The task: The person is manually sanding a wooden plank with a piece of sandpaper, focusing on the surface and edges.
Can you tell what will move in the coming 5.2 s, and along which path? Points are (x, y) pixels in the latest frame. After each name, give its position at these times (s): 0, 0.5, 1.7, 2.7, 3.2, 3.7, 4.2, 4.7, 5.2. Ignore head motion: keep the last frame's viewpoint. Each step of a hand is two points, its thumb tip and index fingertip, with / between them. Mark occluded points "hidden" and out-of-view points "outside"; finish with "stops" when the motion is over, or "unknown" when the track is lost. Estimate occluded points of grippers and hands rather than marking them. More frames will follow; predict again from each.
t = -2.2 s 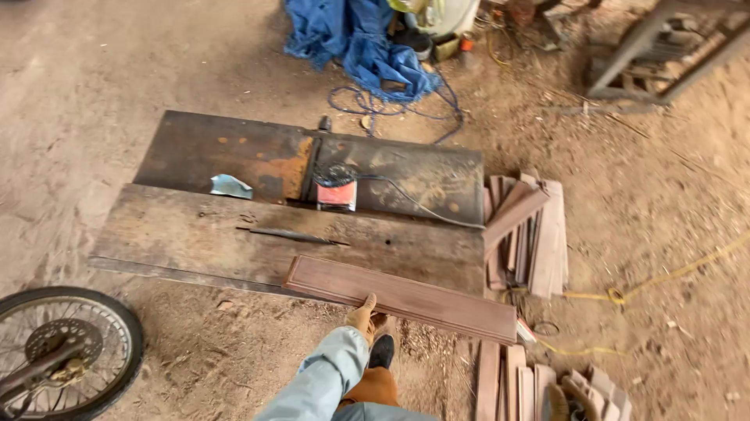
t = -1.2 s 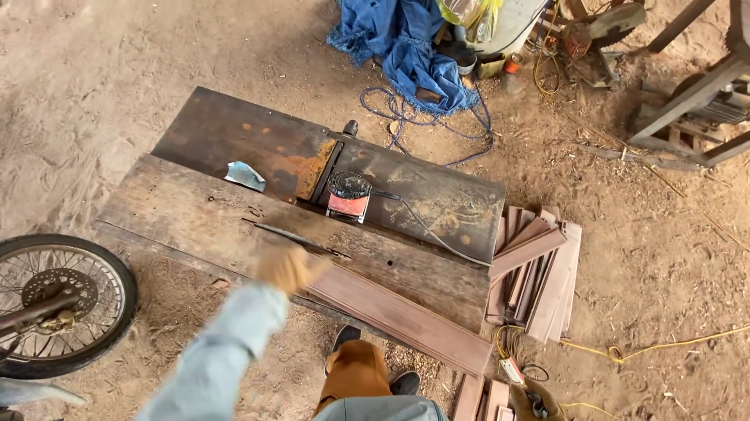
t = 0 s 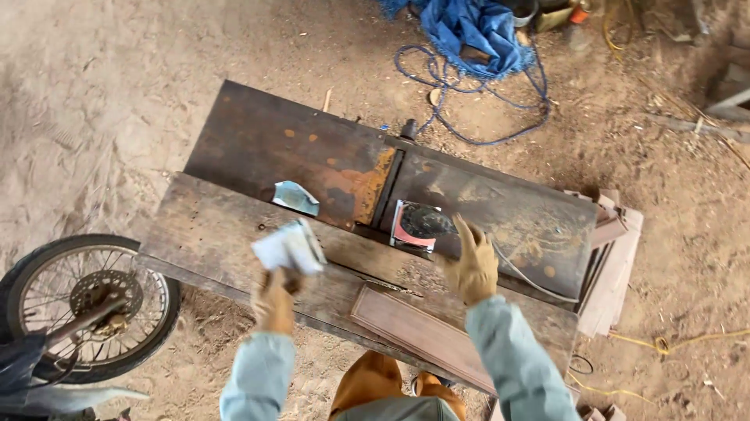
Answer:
reddish wooden plank: (436, 344) (436, 344) (435, 318) stops
folded gray sandpaper: (289, 248) (284, 227) outside (444, 319) (485, 325) (550, 334) (573, 341) (533, 347) (469, 311)
black and red electric sander: (420, 226) (419, 215) (398, 196) stops
left hand: (278, 267)/(290, 267) (282, 241)/(252, 231) (432, 339)/(450, 302) (412, 320)/(432, 284) (425, 331)/(437, 285) stops
right hand: (432, 256)/(457, 220) (417, 234)/(416, 187) outside (445, 341)/(438, 314) (474, 337)/(477, 315) (516, 343)/(513, 318) (534, 337)/(544, 320) (508, 350)/(512, 332) (506, 327)/(510, 319)

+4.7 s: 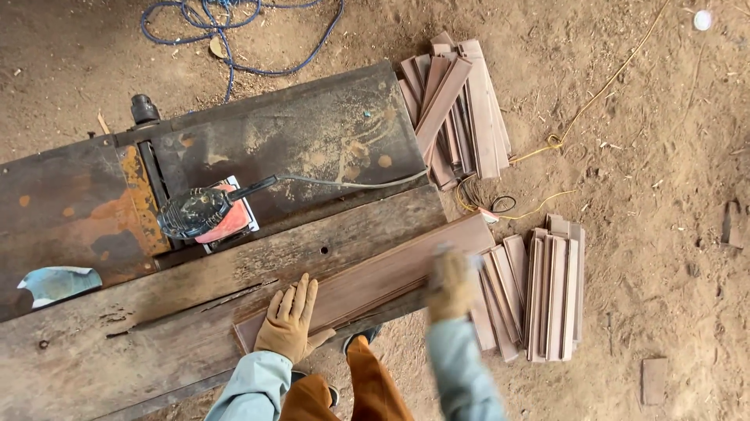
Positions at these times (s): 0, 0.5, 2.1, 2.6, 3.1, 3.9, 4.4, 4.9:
reddish wooden plank: (366, 284) (362, 288) (357, 286) (357, 284) (364, 286) (361, 293) (359, 301) (363, 302)
folded gray sandpaper: (457, 260) (375, 273) (476, 233) (443, 264) (367, 281) (329, 309) (304, 315) (296, 321)
left hand: (334, 330)/(312, 282) (332, 330)/(312, 281) (330, 328)/(309, 280) (330, 330)/(308, 281) (325, 332)/(307, 286) (279, 365)/(258, 301) (269, 373)/(245, 311) (275, 373)/(252, 311)
right hand: (437, 278)/(432, 257) (415, 266)/(419, 251) (445, 251)/(439, 242) (424, 270)/(414, 258) (404, 296)/(368, 270) (318, 338)/(304, 314) (310, 339)/(299, 306) (298, 344)/(287, 323)

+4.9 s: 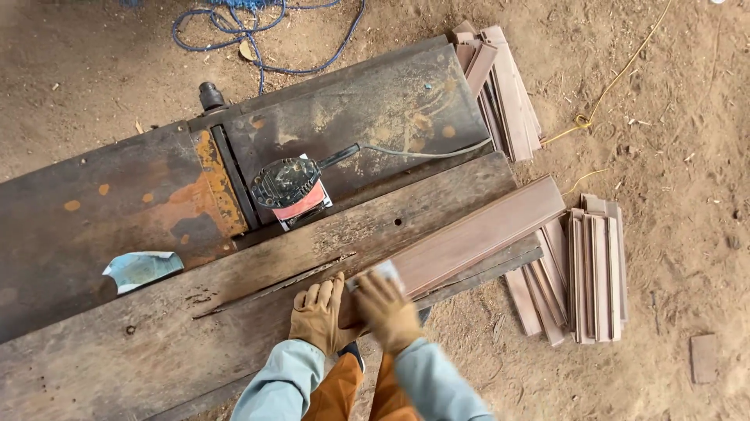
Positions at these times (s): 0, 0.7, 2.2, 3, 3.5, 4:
reddish wooden plank: (443, 255) (442, 258) (425, 244) (415, 257) stops
folded gray sandpaper: (377, 280) (508, 229) (367, 277) (477, 228) (425, 247) (406, 265)
right hand: (381, 301)/(369, 282) (472, 237)/(478, 223) (386, 292)/(369, 268) (462, 231)/(463, 229) (419, 282)/(413, 248) (435, 282)/(409, 258)

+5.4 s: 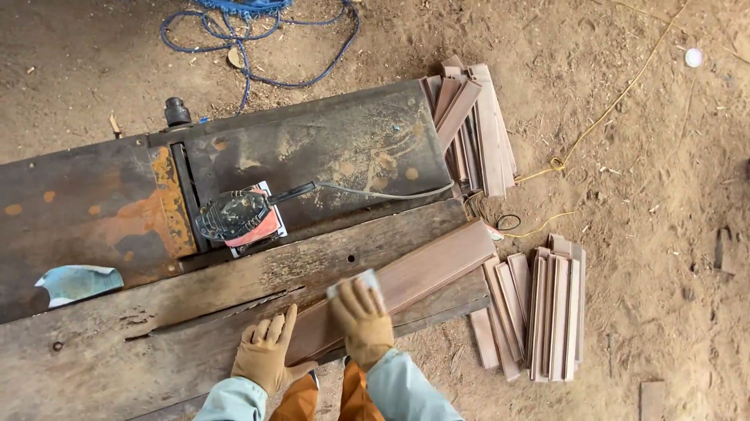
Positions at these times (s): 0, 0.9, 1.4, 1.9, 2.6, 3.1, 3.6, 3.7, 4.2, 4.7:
reddish wooden plank: (381, 292) (391, 299) (390, 300) (388, 300) (391, 303) (400, 303) (398, 307) (388, 306) (371, 302) (372, 299)
folded gray sandpaper: (354, 289) (437, 278) (412, 293) (396, 305) (466, 273) (428, 267) (478, 284) (461, 291) (409, 310) (417, 300)
left hand: (316, 369)/(294, 305) (322, 381)/(293, 323) (324, 377)/(299, 313) (323, 374)/(298, 310) (323, 378)/(301, 314) (323, 384)/(300, 319) (321, 380)/(298, 315) (321, 372)/(295, 314) (329, 377)/(300, 306) (334, 361)/(304, 302)
right hand: (383, 307)/(359, 278) (434, 293)/(419, 274) (425, 306)/(409, 290) (424, 319)/(411, 294) (450, 307)/(435, 276) (417, 298)/(391, 276) (453, 288)/(449, 278) (435, 296)/(437, 286) (397, 324)/(388, 321) (436, 302)/(432, 288)

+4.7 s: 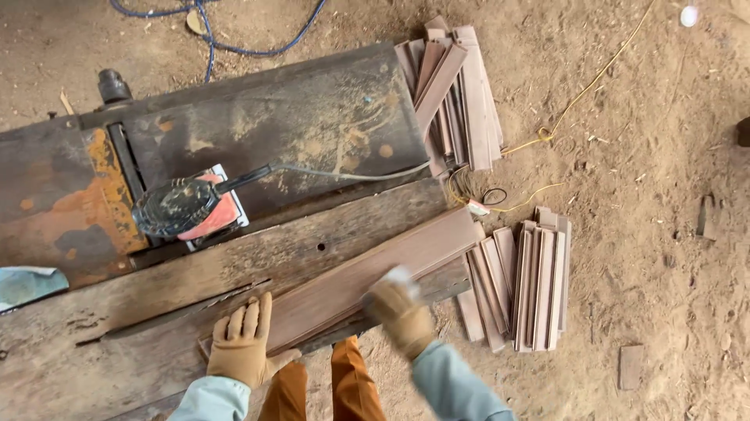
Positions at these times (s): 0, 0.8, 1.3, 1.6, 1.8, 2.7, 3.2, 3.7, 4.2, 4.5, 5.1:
reddish wooden plank: (342, 287) (345, 284) (345, 288) (346, 284) (343, 287) (359, 278) (349, 288) (352, 283) (347, 283) stops
folded gray sandpaper: (393, 284) (434, 256) (432, 266) (438, 264) (467, 254) (355, 264) (361, 278) (333, 306) (349, 290) (474, 236) (394, 281)
left hand: (300, 353)/(267, 292) (303, 339)/(274, 285) (305, 337)/(274, 287) (305, 336)/(274, 287) (304, 339)/(276, 286) (294, 333)/(270, 287) (304, 345)/(270, 294) (297, 334)/(277, 289) (307, 337)/(275, 286) stops
right hand: (413, 286)/(408, 272) (436, 273)/(419, 243) (444, 280)/(423, 251) (441, 289)/(404, 260) (448, 280)/(423, 248) (358, 299)/(342, 258) (376, 297)/(359, 272) (342, 337)/(332, 301) (350, 315)/(330, 290) (455, 259)/(450, 234) (421, 283)/(398, 265)

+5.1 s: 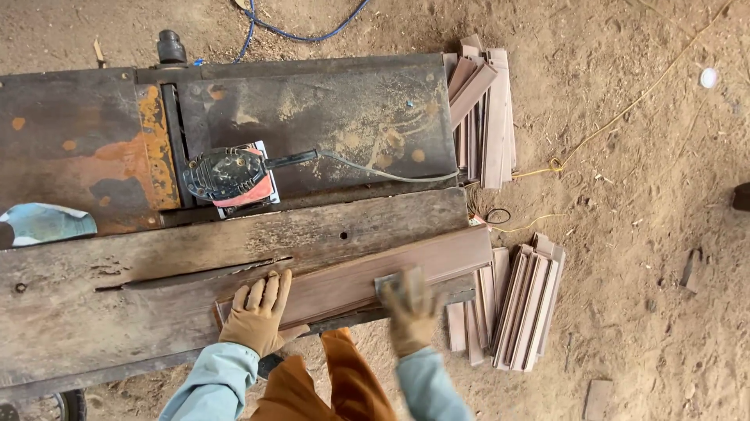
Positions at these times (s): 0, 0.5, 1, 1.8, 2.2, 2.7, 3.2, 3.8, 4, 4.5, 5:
folded gray sandpaper: (398, 287) (448, 273) (460, 268) (351, 278) (467, 251) (423, 276) (420, 286) (367, 289) (468, 253) (456, 256) (458, 261)
right hand: (424, 293)/(405, 272) (464, 289)/(445, 262) (453, 283)/(438, 258) (359, 302)/(344, 272) (448, 264)/(440, 245) (428, 288)/(418, 262) (435, 299)/(417, 271) (373, 317)/(355, 294) (419, 284)/(420, 259) (433, 272)/(428, 248) (430, 292)/(415, 258)

